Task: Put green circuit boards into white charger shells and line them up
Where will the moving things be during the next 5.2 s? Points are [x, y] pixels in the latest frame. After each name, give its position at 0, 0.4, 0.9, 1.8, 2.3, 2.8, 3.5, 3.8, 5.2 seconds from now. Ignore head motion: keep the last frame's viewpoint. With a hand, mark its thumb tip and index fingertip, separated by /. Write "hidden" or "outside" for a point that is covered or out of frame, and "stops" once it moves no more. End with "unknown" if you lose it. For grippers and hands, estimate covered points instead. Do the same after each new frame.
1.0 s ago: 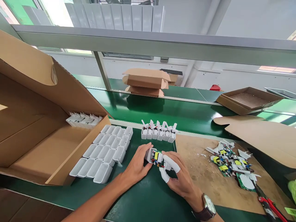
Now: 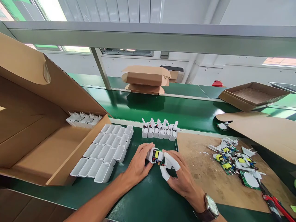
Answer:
white charger shell: [152, 155] [152, 155] [152, 155] [152, 156] [155, 162] [157, 164] [156, 161] [155, 162] [157, 155]
green circuit board with white plug cap: [159, 157] [159, 156] [159, 156] [159, 156] [156, 164] [157, 165] [154, 157] [153, 157] [156, 151]
green circuit board with white plug cap: [223, 126] [223, 126] [223, 126] [223, 126] [223, 126] [191, 121] [231, 154] hidden hidden
left hand: [150, 159]/[154, 144] [151, 159]/[154, 145] [152, 159]/[155, 145] [152, 159]/[154, 145] [155, 167]/[157, 148] [155, 167]/[158, 151] [153, 156]/[147, 142] [150, 153]/[145, 140] [156, 159]/[147, 140]
right hand: [166, 164]/[164, 151] [166, 163]/[165, 149] [167, 163]/[164, 149] [166, 164]/[165, 149] [172, 155]/[171, 142] [185, 122]/[188, 118] [227, 155]/[223, 145] [159, 171]/[155, 160] [161, 163]/[156, 156]

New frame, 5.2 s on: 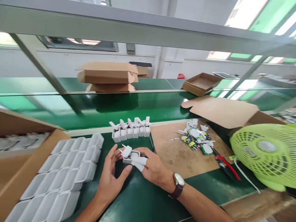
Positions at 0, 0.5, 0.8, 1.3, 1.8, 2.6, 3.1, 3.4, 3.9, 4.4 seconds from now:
white charger shell: [131, 158] [131, 160] [130, 161] [129, 163] [130, 162] [131, 160] [134, 162] [135, 162] [129, 161] [116, 149]
green circuit board with white plug cap: [129, 154] [128, 156] [128, 157] [126, 159] [127, 159] [129, 156] [130, 155] [131, 154] [132, 152] [116, 145]
right hand: [137, 164]/[130, 159] [134, 167]/[135, 163] [132, 167]/[131, 159] [134, 165]/[129, 162] [133, 167]/[130, 163] [134, 165]/[131, 158] [134, 157]/[128, 156] [134, 157]/[128, 157] [133, 161]/[133, 157] [139, 162]/[134, 157]

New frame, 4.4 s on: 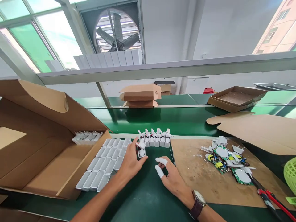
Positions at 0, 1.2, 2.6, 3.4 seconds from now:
white charger shell: [142, 151] [138, 140] stops
left hand: [144, 154]/[138, 137] [145, 134]/[134, 121] [140, 140]/[142, 129] [140, 140]/[142, 129]
right hand: [159, 166]/[155, 159] [158, 158]/[154, 151] [155, 155]/[150, 153] [156, 156]/[150, 154]

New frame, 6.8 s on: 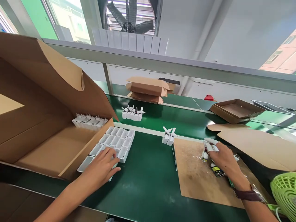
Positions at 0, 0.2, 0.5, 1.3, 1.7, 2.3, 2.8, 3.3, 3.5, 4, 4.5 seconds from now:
white charger shell: [109, 171] [109, 171] [110, 171] [152, 149] [151, 147] [154, 154] stops
green circuit board with white plug cap: hidden hidden [149, 168] [150, 167] [152, 167] [161, 153] [158, 154] stops
left hand: [117, 164]/[118, 164] [121, 163]/[121, 161] [119, 160]/[121, 162] [150, 155]/[152, 154] [151, 153]/[150, 141] [153, 160]/[153, 142] [151, 157]/[154, 142] stops

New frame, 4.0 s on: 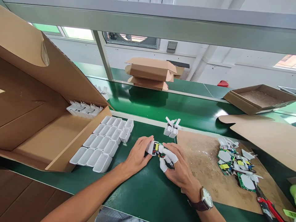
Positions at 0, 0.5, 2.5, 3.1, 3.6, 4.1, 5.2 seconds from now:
left hand: [150, 151]/[154, 136] [150, 151]/[153, 136] [149, 151]/[152, 140] [176, 146]/[168, 132] [150, 153]/[150, 140] [150, 151]/[153, 139] [152, 152]/[154, 141]

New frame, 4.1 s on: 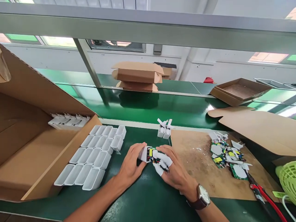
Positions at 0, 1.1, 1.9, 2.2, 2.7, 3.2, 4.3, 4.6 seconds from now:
white charger shell: [145, 154] [146, 156] [149, 155] stops
left hand: [145, 156]/[146, 143] [146, 158]/[147, 145] [145, 153]/[142, 139] [146, 156]/[139, 137] [146, 159]/[150, 145] [145, 155]/[144, 142] stops
right hand: [160, 161]/[154, 153] [159, 162]/[155, 150] [153, 162]/[147, 154] [157, 158]/[150, 156] [157, 160]/[148, 156] [154, 159]/[148, 152] [154, 158]/[152, 149] [154, 158]/[148, 151]

